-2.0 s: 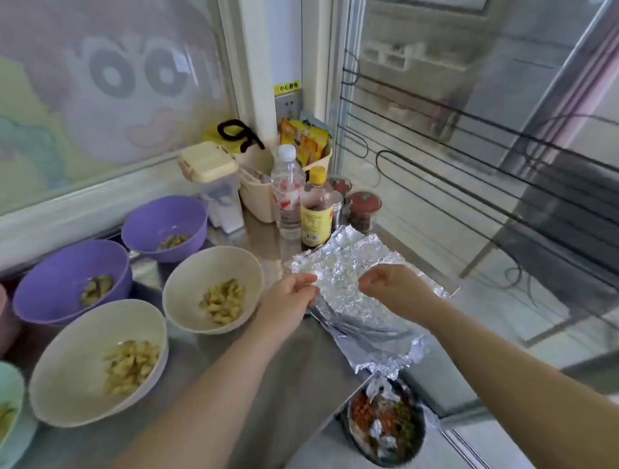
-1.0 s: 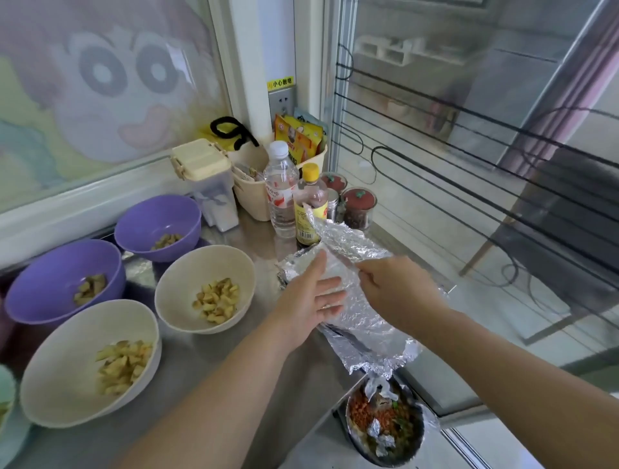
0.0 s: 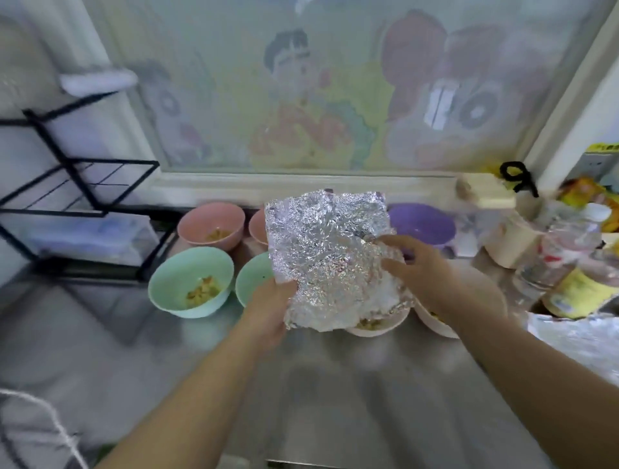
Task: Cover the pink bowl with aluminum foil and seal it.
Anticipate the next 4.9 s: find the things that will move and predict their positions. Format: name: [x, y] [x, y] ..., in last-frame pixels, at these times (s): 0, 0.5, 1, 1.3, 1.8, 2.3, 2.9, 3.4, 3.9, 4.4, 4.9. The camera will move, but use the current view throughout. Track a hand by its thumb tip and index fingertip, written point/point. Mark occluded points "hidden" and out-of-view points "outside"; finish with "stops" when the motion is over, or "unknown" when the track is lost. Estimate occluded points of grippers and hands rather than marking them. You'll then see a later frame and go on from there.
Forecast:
aluminum foil sheet: [331, 259] [229, 248] [248, 213] [247, 207] [248, 176] [307, 275] [336, 326] [315, 381] [314, 380] [311, 379] [310, 373]
pink bowl with diced food: [211, 226] [211, 226] [226, 240] [227, 242] [229, 206] [307, 362] [315, 404] [305, 403] [300, 400] stops
left hand: [308, 289]/[314, 282] [174, 259]/[184, 261] [195, 241]/[198, 247] [203, 238]/[200, 246] [183, 214]/[189, 215] [251, 337]/[248, 354] [266, 377]/[272, 392] [276, 367]/[264, 322] [260, 374]/[274, 350] [301, 361]/[307, 316] [307, 382]/[298, 344]
right hand: [381, 266]/[377, 243] [273, 257]/[268, 235] [273, 216]/[274, 198] [271, 210]/[273, 191] [275, 186]/[280, 162] [348, 291]/[348, 262] [379, 344]/[378, 316] [367, 385]/[357, 356] [379, 392]/[363, 358] [310, 362]/[305, 329] [309, 378]/[322, 339]

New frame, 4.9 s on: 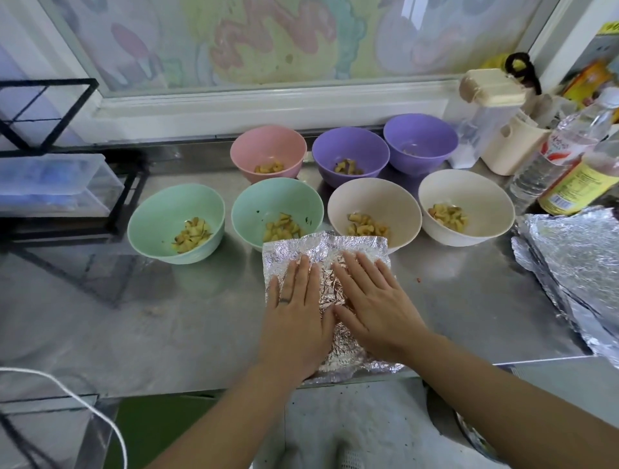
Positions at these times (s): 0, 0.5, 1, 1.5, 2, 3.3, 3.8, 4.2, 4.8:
aluminum foil sheet: [330, 298] [332, 311] [338, 316] [338, 323] [338, 323] [341, 319] stops
left hand: [329, 306]/[311, 273] [334, 320]/[310, 286] [322, 302]/[294, 269] [331, 290]/[330, 265] [328, 287]/[319, 262] [351, 336]/[311, 269] [340, 390]/[320, 278] [335, 392]/[323, 281] [363, 384]/[326, 284]
right hand: [334, 302]/[336, 264] [339, 317]/[343, 272] [353, 297]/[366, 265] [332, 299]/[323, 268] [342, 287]/[341, 259] [343, 349]/[354, 266] [362, 385]/[351, 272] [356, 384]/[351, 270] [354, 384]/[348, 272]

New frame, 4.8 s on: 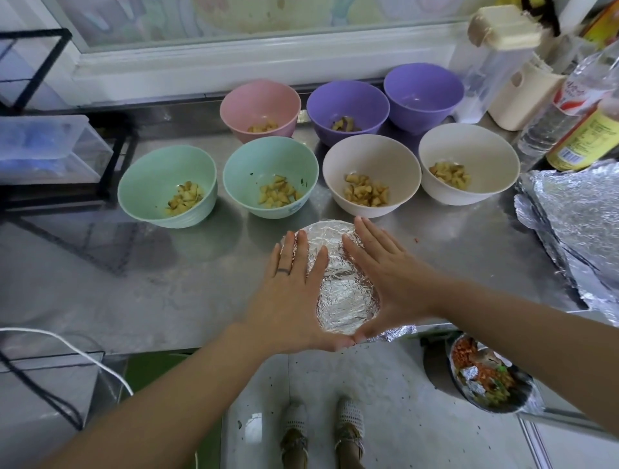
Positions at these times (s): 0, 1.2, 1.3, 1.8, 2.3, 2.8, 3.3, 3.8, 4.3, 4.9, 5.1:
aluminum foil sheet: [339, 280] [333, 278] [332, 276] [325, 264] [324, 255] [327, 255] [326, 253] stops
pink bowl with diced food: [339, 285] [333, 283] [332, 281] [325, 269] [326, 262] [329, 261] [328, 259] stops
left hand: [357, 339]/[321, 244] [347, 337]/[326, 247] [347, 336]/[326, 246] [317, 336]/[314, 244] [337, 310]/[335, 258] [327, 326]/[318, 318] [354, 315]/[335, 312] [330, 311]/[331, 310] [327, 308]/[327, 310] [321, 309]/[324, 317] [326, 314]/[333, 319]
right hand: [348, 338]/[343, 232] [332, 338]/[335, 250] [332, 337]/[335, 251] [318, 332]/[332, 239] [338, 311]/[337, 243] [363, 307]/[359, 289] [348, 299]/[354, 302] [347, 298]/[353, 302] [330, 304]/[334, 306] [330, 294]/[338, 303] [329, 292]/[338, 301]

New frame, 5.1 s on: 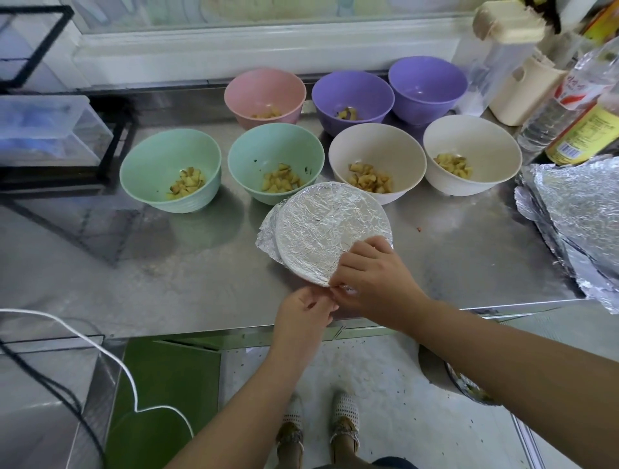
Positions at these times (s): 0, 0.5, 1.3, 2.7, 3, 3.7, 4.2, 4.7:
left hand: [330, 300]/[337, 304] [317, 290]/[315, 278] [324, 290]/[323, 289] [312, 296]/[305, 278] [310, 286]/[302, 276] [324, 296]/[320, 288] [318, 288]/[311, 288] [318, 289]/[312, 289]
right hand: [334, 277]/[342, 286] [351, 283]/[348, 270] [341, 286]/[350, 285] [338, 292]/[348, 294] [338, 294]/[348, 296] [354, 297]/[349, 281] [340, 289]/[342, 289] [329, 284]/[347, 288]

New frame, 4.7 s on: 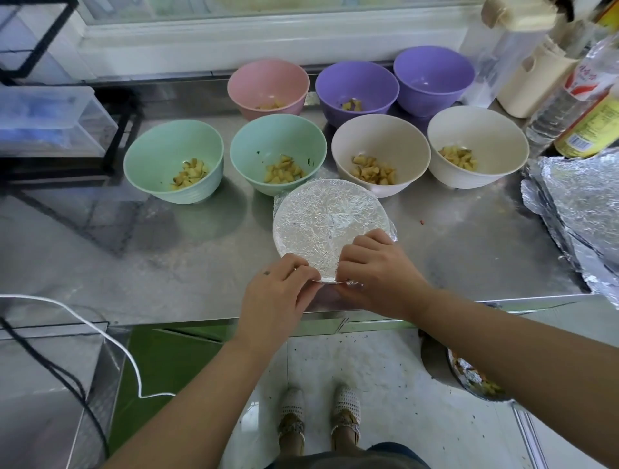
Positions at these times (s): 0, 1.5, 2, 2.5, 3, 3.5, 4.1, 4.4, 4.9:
left hand: [319, 280]/[313, 280] [308, 281]/[301, 279] [308, 281]/[302, 279] [308, 280]/[304, 280] [304, 287]/[300, 275] [305, 280]/[301, 279] [310, 293]/[303, 280] [310, 286]/[302, 279] [307, 280]/[303, 278]
right hand: [330, 275]/[348, 280] [326, 273]/[338, 279] [321, 276]/[333, 280] [317, 273]/[330, 281] [334, 289]/[327, 278] [325, 276]/[333, 279] [317, 276]/[334, 280] stops

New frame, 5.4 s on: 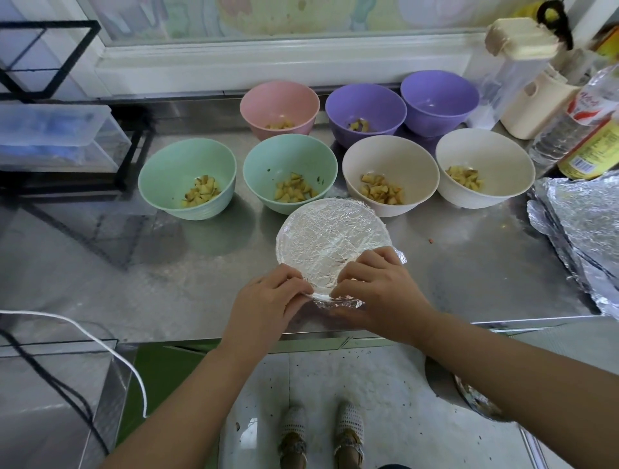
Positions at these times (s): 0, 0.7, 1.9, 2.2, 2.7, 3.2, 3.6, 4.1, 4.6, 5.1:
left hand: [310, 291]/[308, 292] [328, 327]/[316, 315] [313, 296]/[317, 304] [297, 284]/[314, 299] [302, 277]/[311, 293] [319, 284]/[325, 295] [315, 278]/[323, 293] [335, 306]/[335, 292] [347, 307]/[340, 298] [331, 299]/[327, 298]
right hand: [328, 304]/[338, 297] [349, 303]/[346, 297] [339, 297]/[342, 301] [337, 301]/[340, 303] [335, 305]/[338, 304] [359, 302]/[353, 296] [349, 303]/[340, 303] [349, 302]/[344, 305] stops

